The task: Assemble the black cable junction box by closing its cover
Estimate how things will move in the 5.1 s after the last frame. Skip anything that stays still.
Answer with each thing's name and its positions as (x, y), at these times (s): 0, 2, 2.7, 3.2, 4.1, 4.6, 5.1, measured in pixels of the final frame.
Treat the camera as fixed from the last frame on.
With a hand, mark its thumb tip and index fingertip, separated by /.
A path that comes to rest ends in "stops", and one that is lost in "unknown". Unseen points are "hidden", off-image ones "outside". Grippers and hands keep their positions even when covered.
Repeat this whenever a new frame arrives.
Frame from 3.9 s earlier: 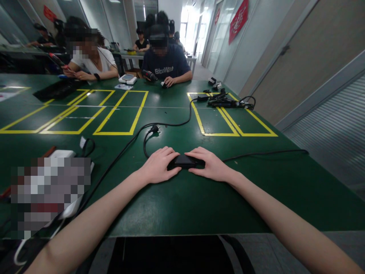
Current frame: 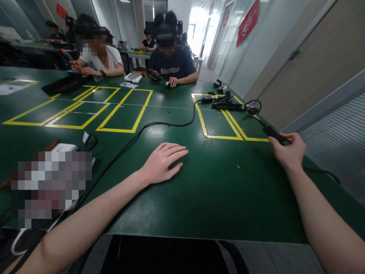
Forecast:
black junction box cover: (273, 132) hidden hidden hidden hidden (187, 153) (183, 152)
black junction box base: (272, 137) hidden (266, 142) (266, 143) (183, 181) (185, 183) (185, 173)
green circuit board with black power cables: hidden hidden (271, 140) (273, 141) (184, 175) (186, 166) (184, 168)
left hand: (183, 164)/(190, 155) (181, 166)/(181, 166) (181, 167)/(182, 166) (180, 167)/(181, 166) (187, 179)/(190, 166) (185, 189)/(189, 155) (176, 165)/(179, 159)

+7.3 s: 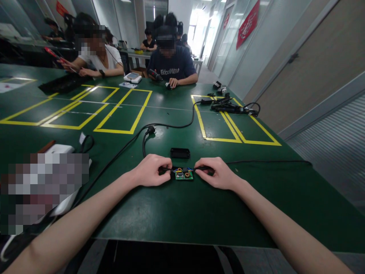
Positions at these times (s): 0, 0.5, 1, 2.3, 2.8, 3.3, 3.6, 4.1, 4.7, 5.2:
black junction box cover: (180, 153) (180, 153) (180, 153) (180, 153) (180, 153) (182, 156) (181, 156) (183, 156) (182, 158) (183, 165)
black junction box base: (183, 179) (183, 179) (183, 179) (182, 171) stops
green circuit board with black power cables: (184, 174) (182, 168) (181, 169) (182, 166) (182, 168) (182, 168) (182, 168) (182, 168) (182, 168) hidden
left hand: (168, 173)/(168, 175) (168, 169)/(167, 170) (168, 169)/(168, 170) (170, 164)/(167, 169) (172, 165)/(174, 159) (173, 176)/(176, 161) (172, 175)/(176, 161) (172, 175)/(176, 165) (172, 175)/(176, 164) (173, 174)/(171, 165)
right hand: (196, 171)/(195, 172) (193, 168)/(191, 168) (193, 174)/(190, 169) (189, 173)/(189, 170) (193, 161)/(187, 153) (192, 160)/(187, 160) (191, 160)/(187, 160) (191, 162)/(187, 150) (189, 162)/(187, 154) (193, 156)/(189, 157)

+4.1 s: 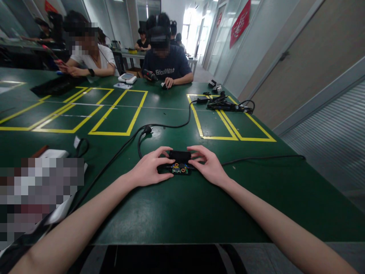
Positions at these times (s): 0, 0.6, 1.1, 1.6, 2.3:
black junction box cover: (180, 156) (180, 158) (181, 165) (179, 167) (182, 166)
right hand: (189, 161)/(185, 149) (187, 162)/(185, 153) (190, 156)/(186, 157) (186, 173)/(183, 166) (185, 176)/(178, 164)

